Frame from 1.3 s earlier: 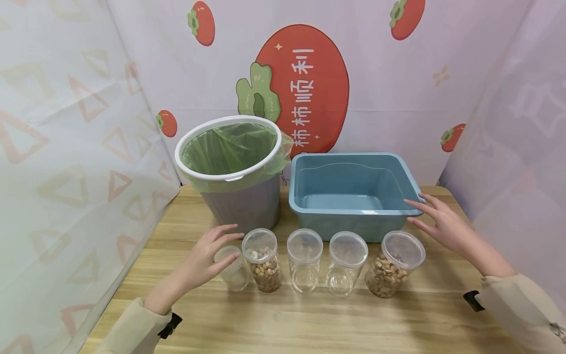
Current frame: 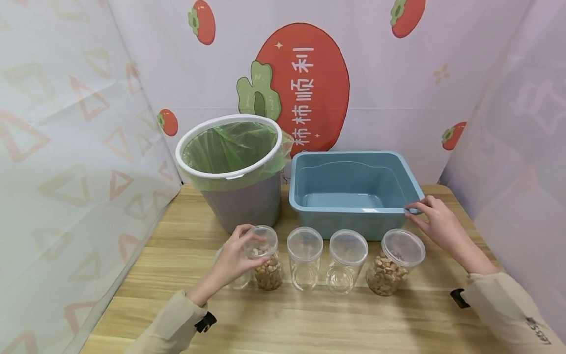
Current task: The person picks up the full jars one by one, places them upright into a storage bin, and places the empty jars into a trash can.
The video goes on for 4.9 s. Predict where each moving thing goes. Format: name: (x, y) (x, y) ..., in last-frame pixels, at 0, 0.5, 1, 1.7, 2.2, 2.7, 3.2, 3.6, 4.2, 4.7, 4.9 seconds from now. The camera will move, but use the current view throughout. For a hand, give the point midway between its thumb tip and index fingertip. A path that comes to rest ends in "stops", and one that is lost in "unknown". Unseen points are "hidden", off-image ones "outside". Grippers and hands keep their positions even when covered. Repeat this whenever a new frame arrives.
narrow clear jar of nuts: (264, 259) (260, 235) (263, 205) (296, 165) (317, 162) (319, 175) (322, 186) (321, 192) stops
left hand: (266, 252) (262, 225) (266, 190) (302, 136) (328, 135) (331, 154) (332, 173) (330, 185) (327, 190) (328, 191) (337, 196)

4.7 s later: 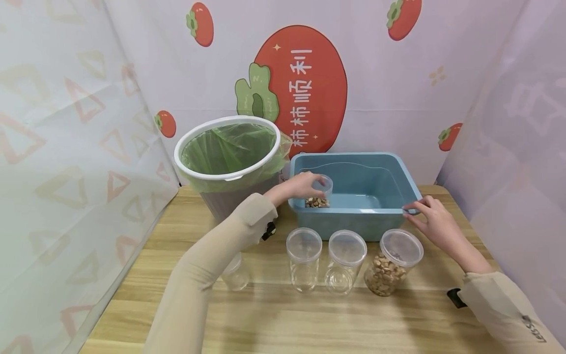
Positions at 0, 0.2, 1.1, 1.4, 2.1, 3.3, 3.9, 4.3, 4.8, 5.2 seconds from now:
wide clear jar of nuts: (392, 264) (392, 264) (392, 264) (392, 264) (393, 264) (397, 261) (402, 243) (402, 224) (388, 188) (375, 169)
left hand: (327, 192) (336, 197) (391, 242) (406, 247) (418, 255) (417, 249) (421, 225) (420, 202) (404, 159) (390, 141)

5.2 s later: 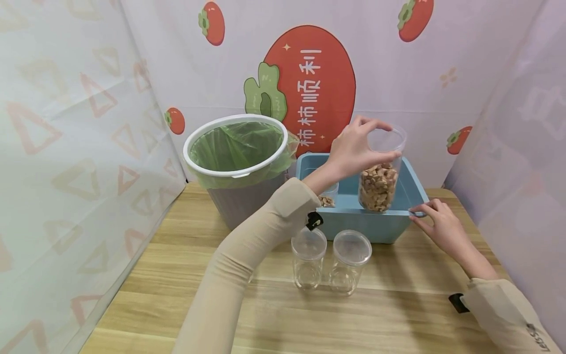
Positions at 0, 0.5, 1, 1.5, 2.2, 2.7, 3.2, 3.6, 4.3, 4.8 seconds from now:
wide clear jar of nuts: (381, 170) (370, 174) (363, 183) (359, 192) (360, 198) stops
left hand: (398, 142) (387, 148) (378, 167) (373, 186) (369, 198) (366, 197) (366, 191) (354, 185) (276, 171) (229, 173)
right hand: (415, 218) (416, 218) (416, 219) (415, 219) (415, 218) (414, 218) (415, 217) (405, 215) (370, 230) (357, 243)

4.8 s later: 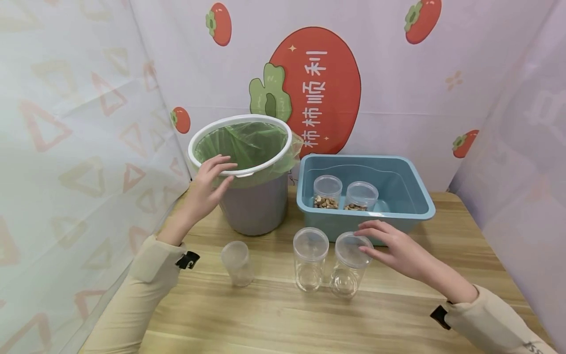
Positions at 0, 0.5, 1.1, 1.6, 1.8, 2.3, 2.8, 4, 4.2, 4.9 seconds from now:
tall empty clear jar: (350, 265) (350, 265) (350, 264) (357, 249) (363, 235) (364, 193) (337, 144) (273, 126) (269, 133) hidden
left hand: (233, 173) (217, 174) stops
right hand: (360, 245) (355, 252) (352, 260) (363, 236) (368, 221) (381, 168) (364, 116) (285, 96) (274, 104) (264, 133)

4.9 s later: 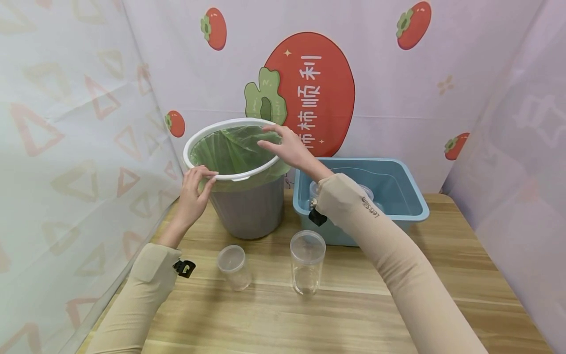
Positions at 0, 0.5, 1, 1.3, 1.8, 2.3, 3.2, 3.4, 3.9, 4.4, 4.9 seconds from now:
tall empty clear jar: (307, 263) (307, 263) (307, 263) (307, 263) (307, 263) (307, 263) (306, 262) (306, 261) (308, 254) (307, 238) (306, 211)
right hand: (260, 136) (272, 163) (286, 203) (294, 221) (305, 241) (308, 249) (306, 257) (306, 256) (309, 244) (310, 228) (317, 198)

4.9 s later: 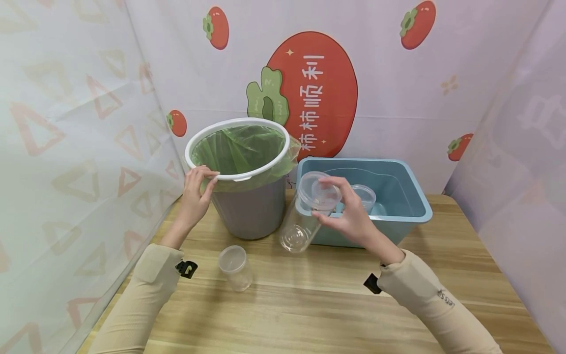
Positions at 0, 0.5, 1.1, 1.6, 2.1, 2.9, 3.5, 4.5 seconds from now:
tall empty clear jar: (308, 212) (311, 187) (302, 156) (284, 126) (268, 123) (259, 157) hidden hidden
right hand: (319, 200) (330, 167) (327, 127) (310, 97) (283, 94) (264, 118) (270, 144) (256, 220)

